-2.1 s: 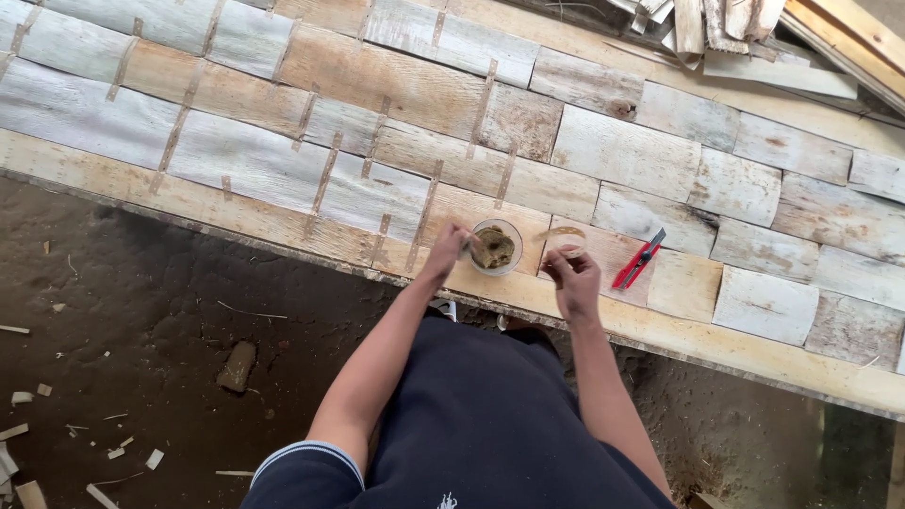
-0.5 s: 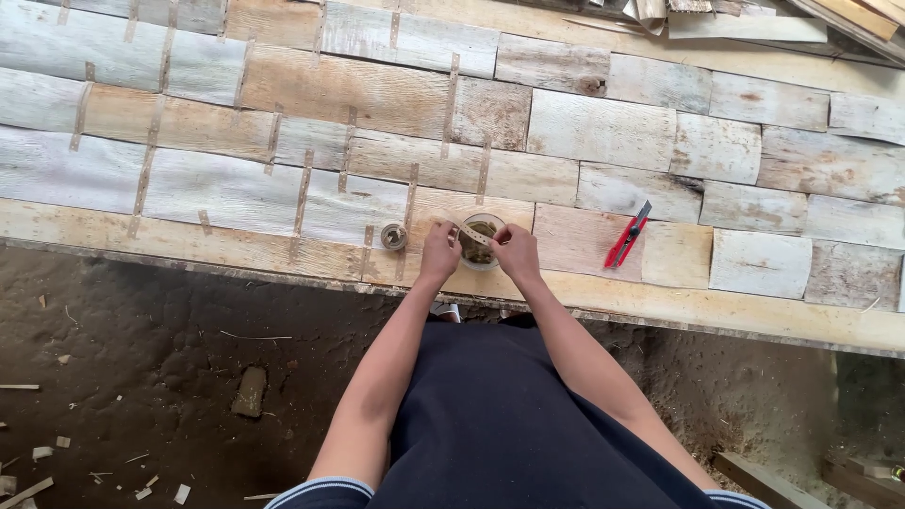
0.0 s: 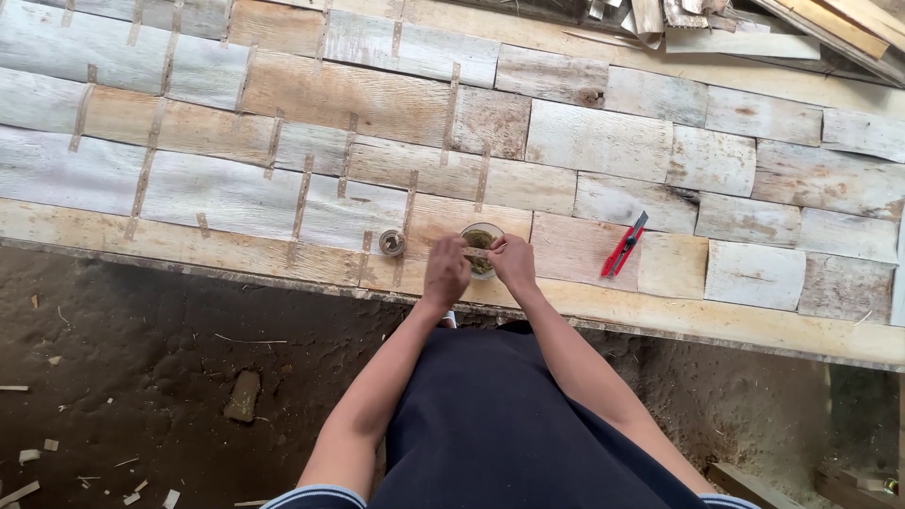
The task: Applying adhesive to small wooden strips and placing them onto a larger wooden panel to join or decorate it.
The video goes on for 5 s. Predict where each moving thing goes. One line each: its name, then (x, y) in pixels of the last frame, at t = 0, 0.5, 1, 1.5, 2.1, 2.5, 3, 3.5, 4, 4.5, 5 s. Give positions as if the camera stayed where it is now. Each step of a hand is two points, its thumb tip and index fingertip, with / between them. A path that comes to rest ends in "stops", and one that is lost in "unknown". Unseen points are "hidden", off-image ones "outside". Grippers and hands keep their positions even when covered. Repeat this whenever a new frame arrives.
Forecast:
clear cup with brown sponge: (481, 249) (481, 249) (481, 249) (481, 249) (481, 249) (481, 249) (481, 249) (481, 249) (481, 249) (481, 245) (445, 206)
perforated brown tape strip: (477, 252) (470, 245) (468, 243) (466, 241) (491, 252) (491, 253) (490, 251) (491, 251) (495, 250) (495, 250) (537, 209)
left hand: (462, 259)/(469, 246) (480, 281)/(488, 243) (482, 284)/(491, 247) (478, 286)/(486, 245) (477, 284)/(484, 240) (477, 284)/(483, 241) (473, 279)/(479, 237) (470, 276)/(478, 237) (469, 274)/(479, 242) (466, 275)/(480, 242) (455, 229)/(456, 227)
right hand: (487, 254)/(491, 250) (491, 257)/(488, 257) (488, 255)/(483, 260) (490, 255)/(485, 262) (505, 253)/(505, 253) (498, 256)/(496, 257) (500, 255)/(502, 258) (506, 255)/(507, 259) (514, 255)/(518, 259) (534, 239)/(536, 243) (556, 213)/(548, 219)

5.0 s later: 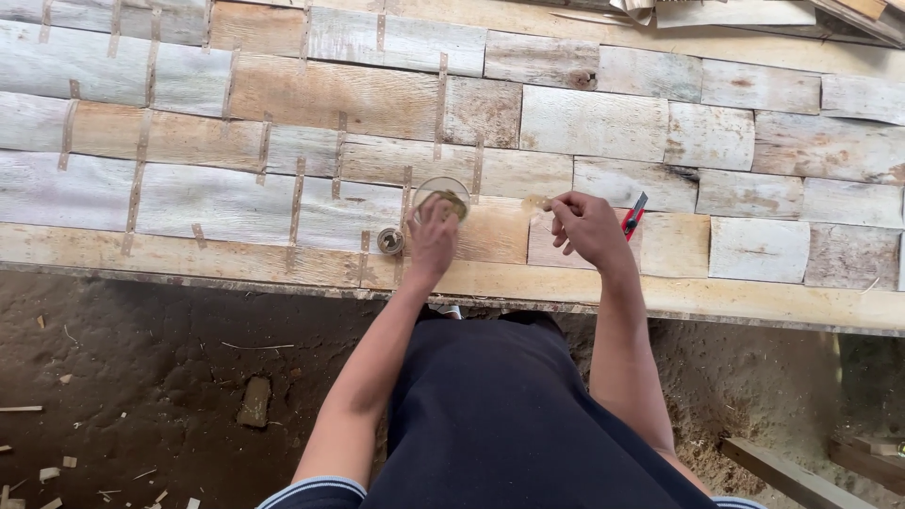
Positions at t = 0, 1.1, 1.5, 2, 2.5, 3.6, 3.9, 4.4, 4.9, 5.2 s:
perforated brown tape strip: (534, 202) (522, 224) (510, 219) (511, 211) (517, 202) (509, 210) (509, 210) (510, 211) (533, 208) (531, 223)
left hand: (454, 226)/(454, 224) (515, 231)/(517, 210) (507, 219)/(498, 194) (508, 208)/(496, 186) (504, 225)/(498, 191) (493, 234)/(503, 207) (493, 236)/(503, 208) (493, 243)/(501, 217) (511, 276)/(507, 242) (517, 278)/(511, 255)
right hand: (554, 205)/(546, 212) (535, 212)/(535, 230) (536, 208)/(536, 202) (522, 213)/(521, 204) (528, 207)/(528, 200) (525, 212)/(520, 205) (524, 211)/(522, 204) (534, 205)/(532, 195) (557, 173)/(557, 171) (546, 184)/(546, 182)

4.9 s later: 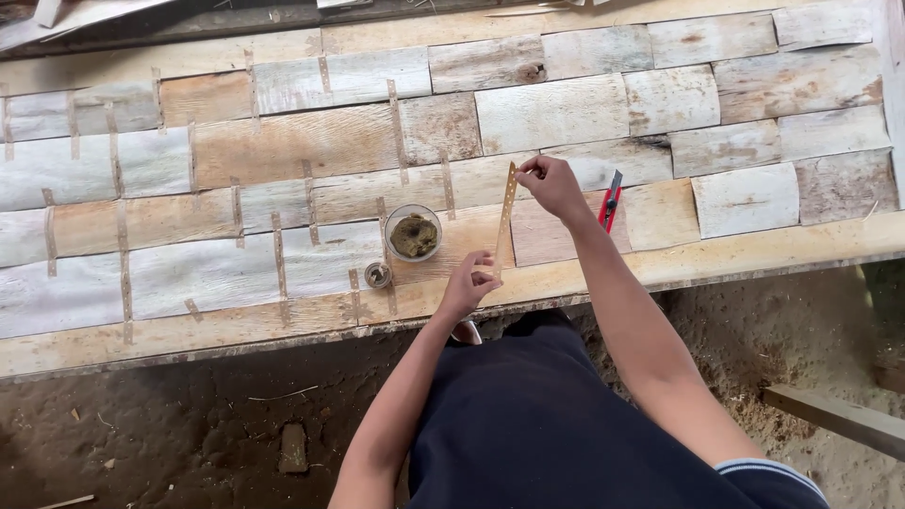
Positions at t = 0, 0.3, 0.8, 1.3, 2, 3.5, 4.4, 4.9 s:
perforated brown tape strip: (505, 215) (508, 228) stops
left hand: (500, 285)/(489, 253) (507, 285)/(497, 263) (518, 283)/(506, 268) (519, 281)/(508, 271) (521, 284)/(511, 273) (521, 283)/(510, 272) (508, 271)/(508, 270) (508, 272)/(508, 271)
right hand: (519, 177)/(519, 174) (514, 187)/(515, 185) (511, 190)/(512, 189) (504, 191)/(505, 189) (505, 194)/(506, 190) (507, 184)/(518, 167) (521, 280)/(521, 280) (519, 283)/(519, 281)

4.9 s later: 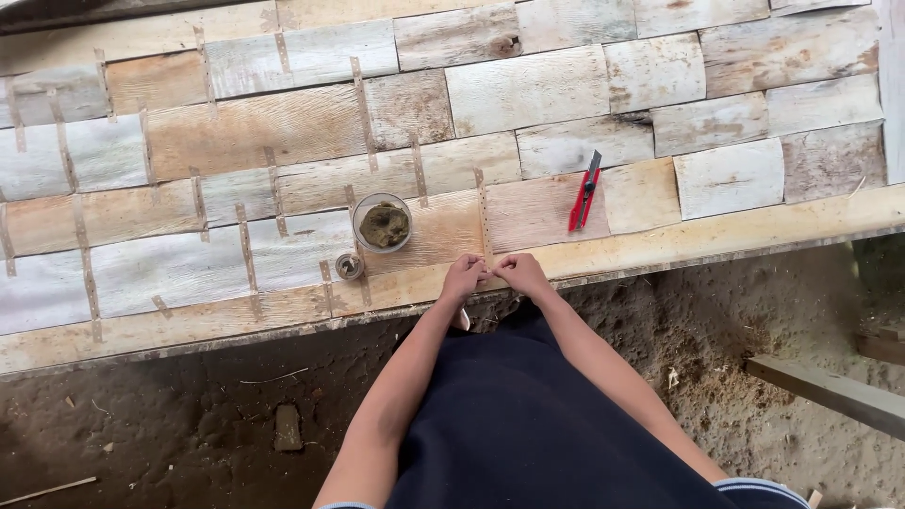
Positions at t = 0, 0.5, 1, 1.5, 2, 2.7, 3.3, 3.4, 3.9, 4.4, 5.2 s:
left hand: (483, 260)/(484, 259) (483, 260)/(484, 257) (471, 246)/(472, 249) (453, 200)/(473, 169) (457, 201)/(477, 180) (456, 204)/(476, 189) (460, 207)/(480, 195) (459, 210)/(479, 198) (461, 211)/(481, 198) (459, 220)/(484, 207) (466, 234)/(482, 216)

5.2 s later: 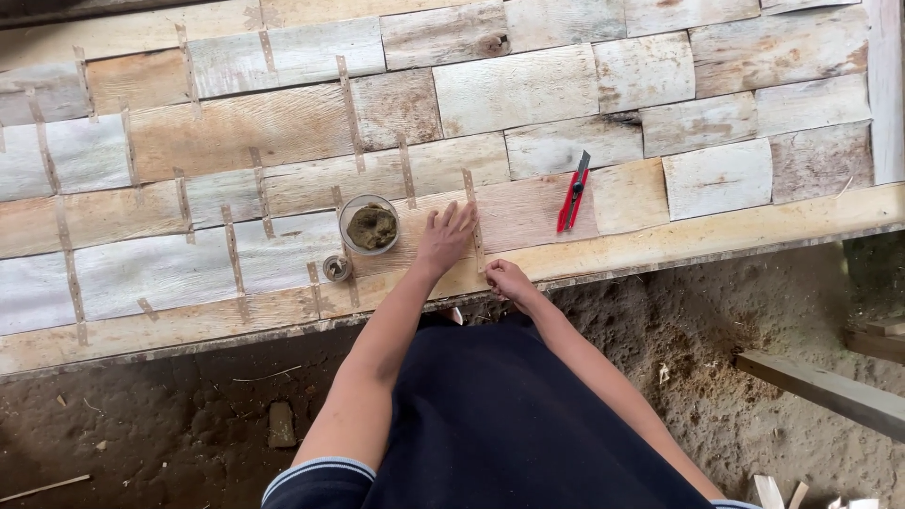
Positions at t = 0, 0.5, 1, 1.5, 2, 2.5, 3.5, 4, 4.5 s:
left hand: (459, 239)/(475, 220) (460, 251)/(475, 244) (462, 239)/(476, 224) (457, 271)/(478, 259) (466, 261)/(483, 246) (474, 281)/(487, 271) (477, 291)/(486, 280) (481, 287)/(489, 274) (485, 290)/(490, 273)
right hand: (487, 276)/(485, 272) (486, 276)/(484, 272) (488, 277)/(485, 271) (489, 276)/(487, 272) (491, 273)/(489, 272) (493, 272)/(491, 275) (488, 269)/(472, 241) (483, 230)/(467, 202) (479, 209)/(466, 177)

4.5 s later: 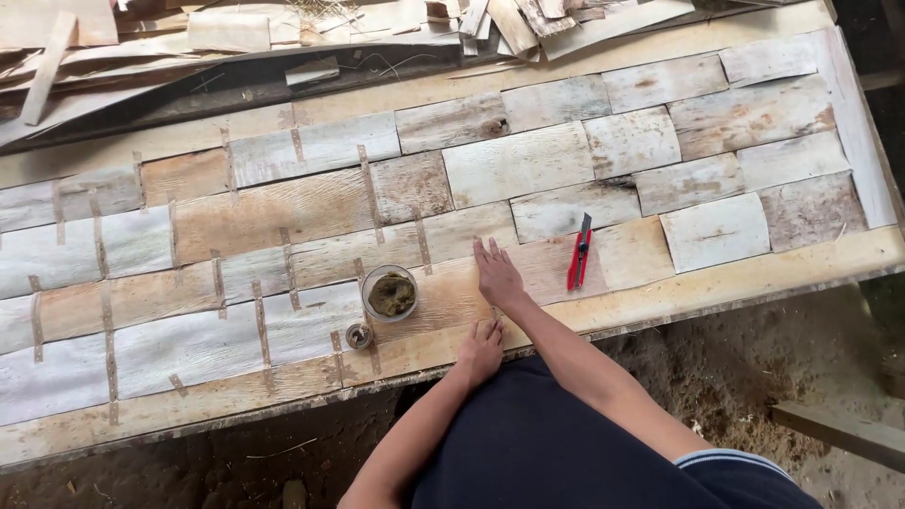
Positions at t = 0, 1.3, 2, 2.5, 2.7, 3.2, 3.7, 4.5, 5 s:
red utility knife: (578, 254) (578, 254) (583, 253) (608, 246) stops
small roll of brown tape: (359, 335) (359, 335) (359, 335) (359, 335) (359, 335) (359, 335) (360, 331) (346, 279) (364, 275)
left hand: (500, 349)/(504, 331) (476, 356)/(502, 335) (488, 336)/(494, 314) (493, 337)/(485, 319) (476, 338)/(476, 332) (397, 333)/(396, 323) (371, 344)/(356, 321) (364, 289)/(343, 255) (372, 288)/(364, 251)
right hand: (489, 271)/(475, 243) (498, 318)/(491, 308) (576, 260)/(591, 252) (605, 254)/(618, 246) (610, 242)/(617, 244) (551, 257)/(549, 255) (484, 278)/(495, 281) (345, 296)/(336, 251) (370, 288)/(366, 261)

